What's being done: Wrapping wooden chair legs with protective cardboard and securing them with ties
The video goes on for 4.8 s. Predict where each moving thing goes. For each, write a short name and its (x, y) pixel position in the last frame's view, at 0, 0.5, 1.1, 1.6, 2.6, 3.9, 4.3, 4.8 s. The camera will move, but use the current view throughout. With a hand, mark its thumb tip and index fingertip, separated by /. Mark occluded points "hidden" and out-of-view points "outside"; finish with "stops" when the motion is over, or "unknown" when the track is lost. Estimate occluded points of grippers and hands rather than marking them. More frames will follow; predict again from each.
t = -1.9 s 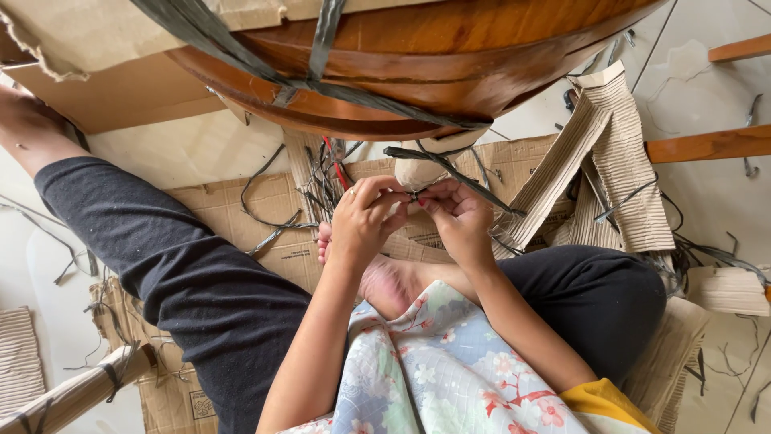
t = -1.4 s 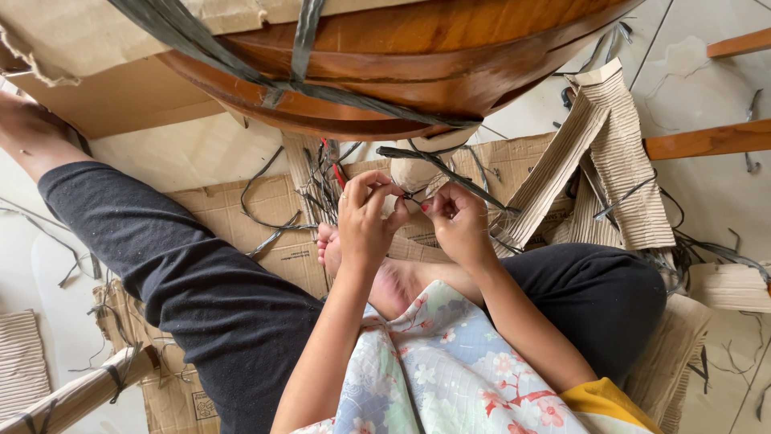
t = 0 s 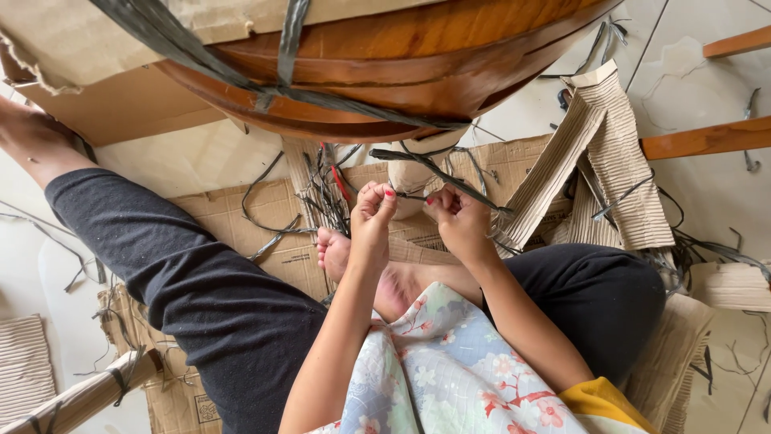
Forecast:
wooden chair with cardboard-covered seat: (373, 58) (373, 58) (373, 58) (373, 58) (373, 58) outside outside outside
short black plastic tie: (410, 197) (413, 200) (326, 203) stops
long black plastic tie: hidden hidden hidden (339, 194) (453, 197) (581, 69) (607, 114) (611, 152)
left hand: (388, 189)/(392, 196) (364, 190)/(363, 189) (373, 233)/(355, 257) (371, 249)/(367, 267) (398, 266)/(381, 283) (428, 199)/(345, 152) (423, 217)/(352, 154) (397, 209)/(348, 128)
right hand: (429, 200)/(444, 209) (430, 210)/(436, 201) (383, 252)/(380, 247) (336, 215)/(349, 200) (482, 196)/(476, 207) (553, 54)/(567, 80) (572, 98)/(597, 131) (584, 125)/(583, 157)

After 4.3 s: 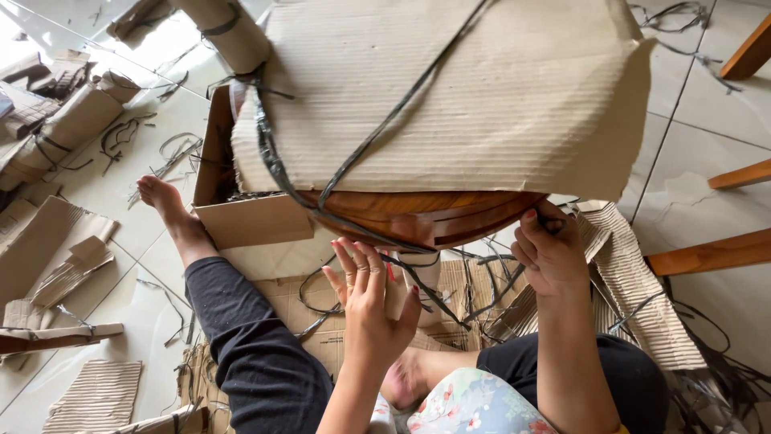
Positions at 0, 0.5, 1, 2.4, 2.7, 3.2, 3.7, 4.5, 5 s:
wooden chair with cardboard-covered seat: (440, 127) (480, 135) (471, 128) (414, 138) (428, 132) (424, 139) (379, 144) (380, 130) (459, 112)
long black plastic tie: (551, 224) (562, 252) (533, 250) (509, 257) (512, 260) hidden hidden hidden hidden
left hand: (415, 290)/(367, 242) (400, 285)/(366, 227) (370, 264)/(334, 206) (365, 318)/(333, 277) (410, 325)/(372, 276) (481, 342)/(485, 306) (537, 348)/(562, 346) (461, 326)/(444, 296) (370, 290)/(341, 267)
right hand: (523, 214)/(547, 236) (538, 232)/(541, 255) (507, 229)/(511, 256) (485, 231)/(501, 267) (487, 235)/(503, 270) (583, 256)/(583, 251) (536, 231)/(533, 221) (516, 236)/(524, 231) (529, 255)/(544, 260)

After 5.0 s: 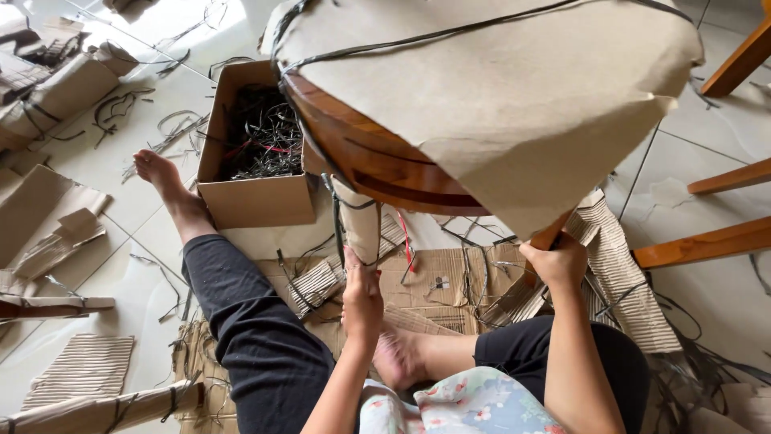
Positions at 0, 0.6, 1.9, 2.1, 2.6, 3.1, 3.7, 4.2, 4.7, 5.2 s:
wooden chair with cardboard-covered seat: (476, 102) (485, 80) (449, 133) (450, 133) (436, 132) (417, 130) (405, 118) (395, 120) (403, 130) (403, 130)
small corrugated cardboard piece: (331, 275) (331, 275) (331, 275) (340, 262) (352, 268) (384, 296) (391, 303) (397, 301) (400, 296) (426, 278)
long black plastic tie: hidden hidden hidden hidden hidden hidden hidden (459, 260) (493, 281) (486, 289)
left hand: (377, 271)/(351, 246) (364, 237)/(345, 214) (369, 292)/(352, 264) (359, 281)/(354, 267) (371, 285)/(370, 278) (410, 319)/(411, 319) (409, 333)/(405, 327) (409, 333)/(405, 327) (405, 321)/(403, 319) (391, 295)/(400, 296)
right hand: (529, 244)/(542, 249) (511, 245)/(535, 253) (499, 248)/(517, 248) (501, 249)/(521, 248) (490, 245)/(506, 250) (467, 249)/(485, 258) (434, 248)/(458, 263) (430, 257)/(455, 266) (484, 281)/(476, 284) (483, 306)/(471, 287)

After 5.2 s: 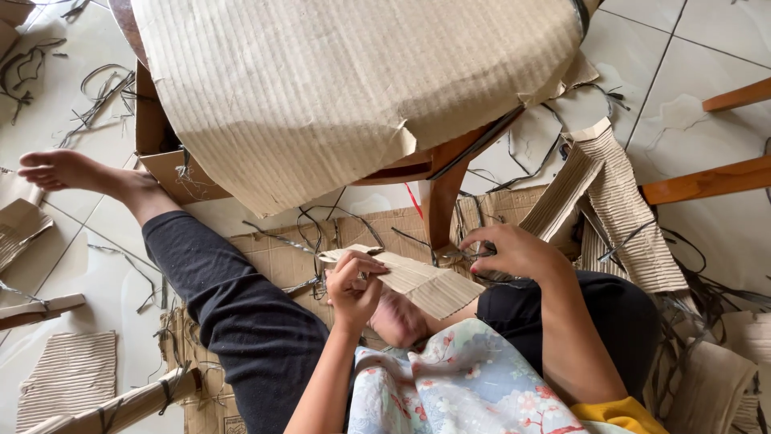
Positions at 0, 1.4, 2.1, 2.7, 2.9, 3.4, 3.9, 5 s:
small corrugated cardboard piece: (407, 278) (444, 209) (442, 224) (503, 217) (529, 226) (460, 224) (467, 218) (446, 211)
long black plastic tie: (479, 250) (495, 223) (495, 224) hidden hidden hidden (530, 235) (489, 224)
left hand: (375, 272)/(385, 273) (424, 263)/(417, 250) (441, 289)/(427, 256) (452, 304)/(446, 280) (447, 289)/(447, 246) (447, 257)/(440, 250) (443, 250)/(402, 218) (423, 193)/(416, 190)
right hand: (478, 268)/(463, 248) (463, 222)/(468, 221) (464, 221)/(463, 220) (479, 208)/(474, 209) (491, 203)/(485, 203) (491, 208)/(484, 209) (496, 217)/(518, 222) (461, 199)/(479, 184)

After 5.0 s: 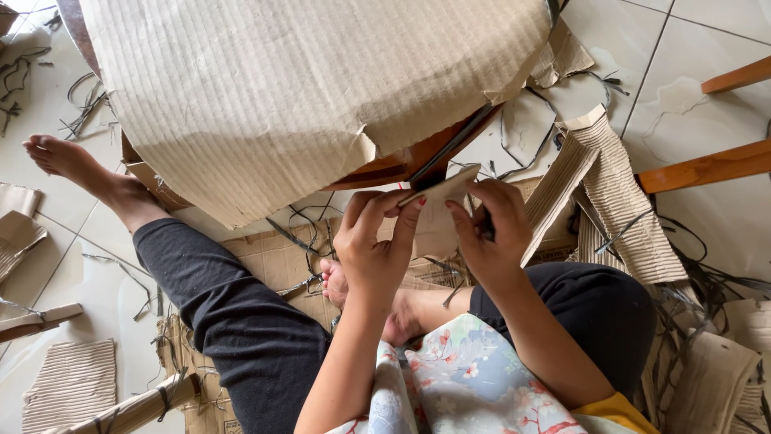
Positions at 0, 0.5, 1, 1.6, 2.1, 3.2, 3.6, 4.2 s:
small corrugated cardboard piece: (438, 213) (435, 196) (440, 196) (442, 197) (437, 190) (422, 192) (435, 190) (436, 189)
long black plastic tie: (484, 224) (460, 221) (567, 192) (529, 188) (475, 184) (435, 181) (432, 200) (408, 214)
left hand: (414, 196)/(406, 194) (426, 210)/(426, 211) (424, 201)/(430, 188) (422, 198)/(434, 189) (433, 204)/(436, 193) (421, 205)/(422, 202) (397, 210)/(395, 202) (396, 199)/(396, 194)
right hand: (455, 199)/(473, 184) (437, 202)/(456, 174) (562, 167)/(563, 152) (500, 212)/(500, 200) (471, 192)/(483, 173) (435, 191)/(429, 168) (400, 186)/(428, 174) (399, 182)/(423, 156)

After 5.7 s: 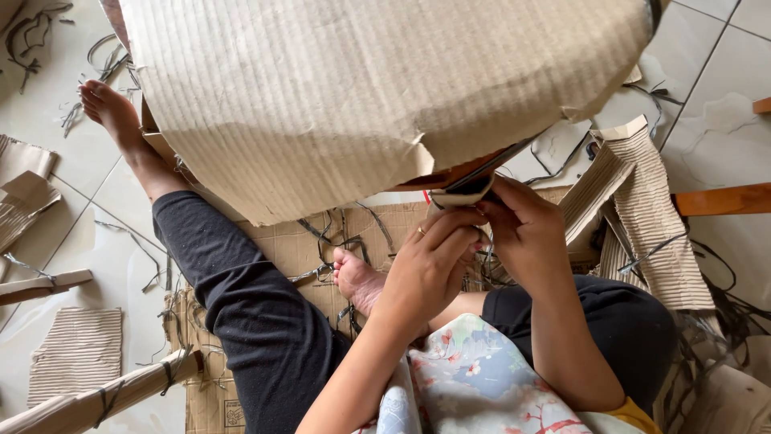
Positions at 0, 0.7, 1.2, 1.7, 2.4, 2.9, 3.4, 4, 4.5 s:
small corrugated cardboard piece: (461, 199) (473, 198) (478, 202) (472, 217) stops
long black plastic tie: (479, 215) (506, 199) (487, 210) (466, 219) (463, 224) (462, 222) (467, 207) (466, 214) (455, 198)
left hand: (479, 242)/(484, 239) (478, 219)/(492, 207) (478, 221)/(492, 216) (451, 245)/(475, 248) (444, 231)/(455, 243) (453, 218)/(454, 224) (431, 201)/(427, 206) (416, 211)/(406, 219) (399, 202)/(396, 201)
right hand: (481, 199)/(476, 172) (481, 244)/(465, 246) (501, 205)/(491, 192) (461, 220)/(461, 204) (479, 235)/(485, 223) (479, 229)/(472, 224) (531, 209)/(522, 209) (517, 218)/(493, 230) (509, 178)/(486, 188)

